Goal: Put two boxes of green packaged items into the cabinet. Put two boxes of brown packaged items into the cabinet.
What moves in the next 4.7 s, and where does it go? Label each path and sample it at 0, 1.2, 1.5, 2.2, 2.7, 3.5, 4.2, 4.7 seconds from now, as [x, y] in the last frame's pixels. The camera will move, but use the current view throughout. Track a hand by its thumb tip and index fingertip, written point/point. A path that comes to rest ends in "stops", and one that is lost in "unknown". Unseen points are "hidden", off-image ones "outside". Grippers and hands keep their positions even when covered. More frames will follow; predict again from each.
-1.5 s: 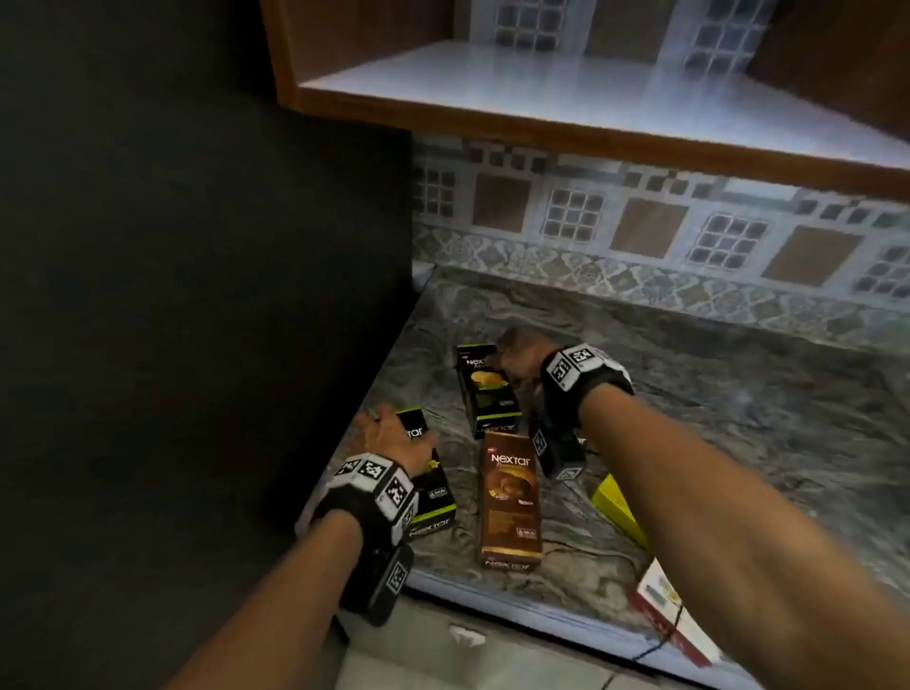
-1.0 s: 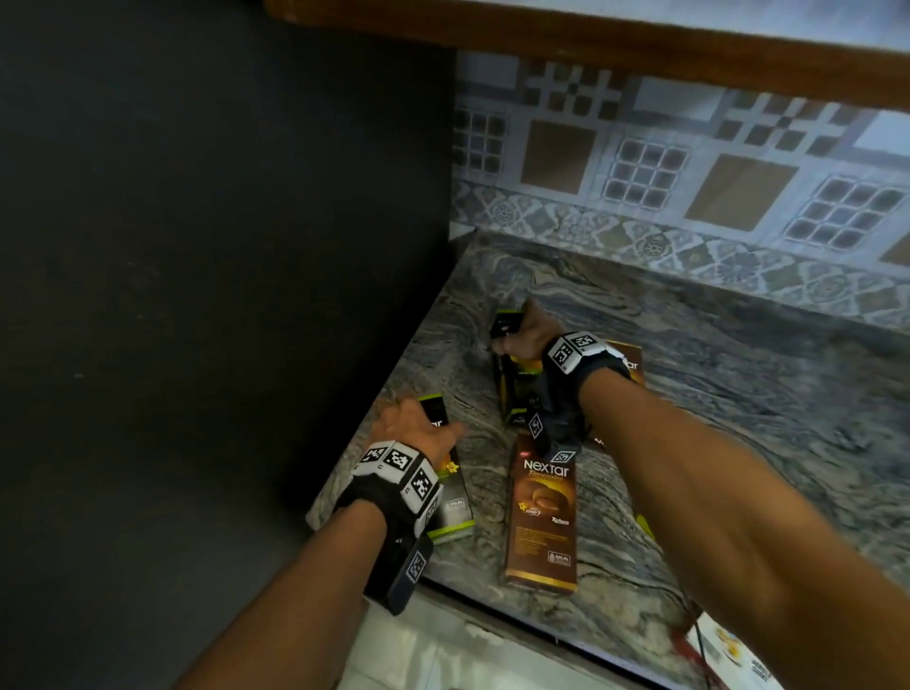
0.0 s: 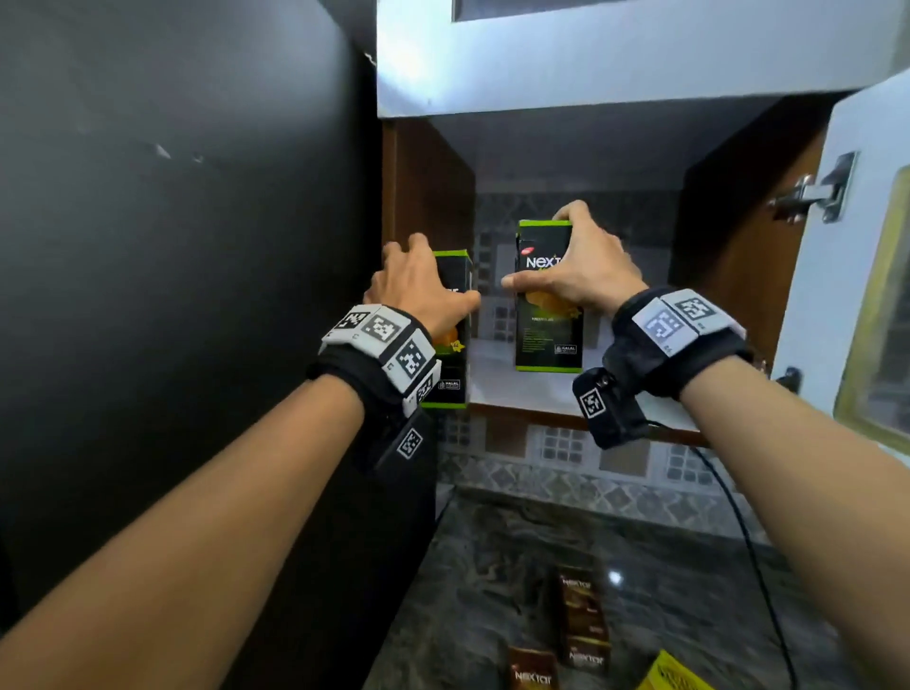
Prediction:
black and green Nextar box: [549, 296] [480, 326] [472, 325] [469, 324] [471, 334] [471, 334] [471, 334] hidden
brown Nextar box: [532, 673] [532, 673] [532, 673] [532, 673] [532, 673] outside [489, 570] [461, 303]
brown Nextar box: [582, 619] [582, 619] [582, 619] [582, 619] [582, 619] [570, 613] [561, 545] [546, 328]
left hand: [481, 294]/[428, 256] [479, 315]/[453, 282] [472, 321]/[449, 281] [468, 330]/[451, 266] [498, 403]/[478, 364] outside/[510, 638] [520, 545]/[468, 490] [493, 288]/[438, 225]
right hand: [493, 279]/[549, 230] [484, 311]/[486, 280] [482, 310]/[478, 280] [473, 322]/[481, 270] [555, 400]/[540, 396] [544, 575]/[574, 555] [532, 517]/[562, 471] [520, 298]/[582, 249]

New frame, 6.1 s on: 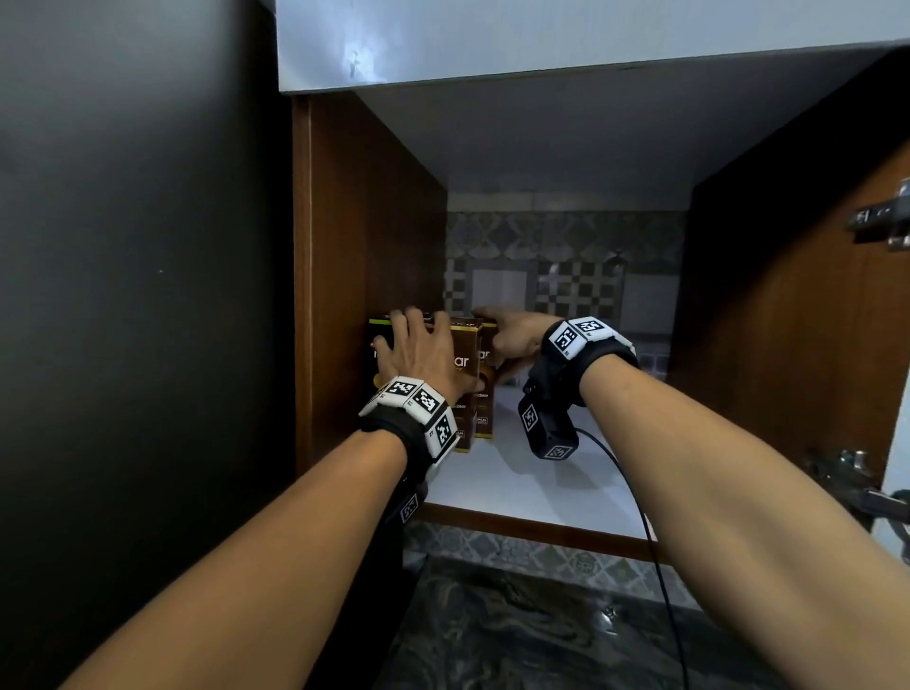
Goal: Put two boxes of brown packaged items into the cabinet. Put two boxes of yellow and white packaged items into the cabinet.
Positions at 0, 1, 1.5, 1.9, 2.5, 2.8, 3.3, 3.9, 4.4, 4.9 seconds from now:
yellow snack box: outside outside outside outside outside outside outside [638, 347] [607, 378] [578, 392]
white and red Astor box: outside outside outside outside outside outside outside [538, 362] [560, 372] [556, 382]
left hand: [482, 381]/[441, 318] [496, 468]/[437, 375] outside outside outside outside outside [576, 460]/[508, 273] [561, 439]/[551, 320] [537, 392]/[541, 326]
right hand: [487, 366]/[474, 317] [582, 445]/[574, 376] outside outside outside outside outside/[684, 600] [583, 338]/[647, 265] [609, 349]/[614, 335] [582, 361]/[576, 358]

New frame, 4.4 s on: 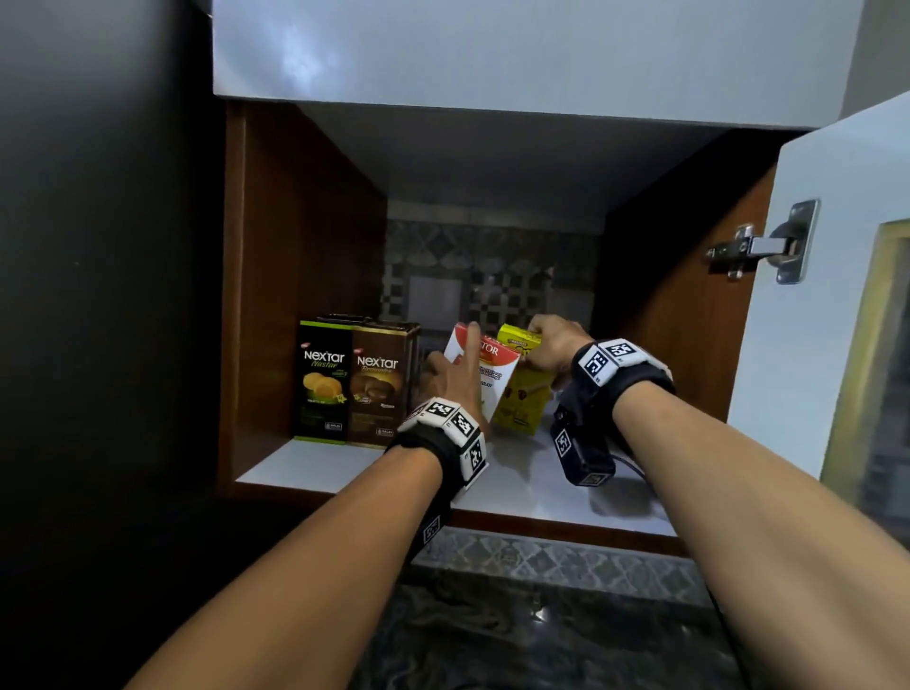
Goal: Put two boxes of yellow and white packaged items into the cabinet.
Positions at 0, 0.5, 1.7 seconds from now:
yellow snack box: [522, 380] [497, 392] [471, 351]
white and red Astor box: [481, 374] [478, 383] [455, 394]
left hand: [480, 435]/[475, 327] [461, 392]/[466, 332] [440, 404]/[457, 324]
right hand: [525, 355]/[531, 342] [502, 365]/[498, 362] [472, 400]/[453, 395]

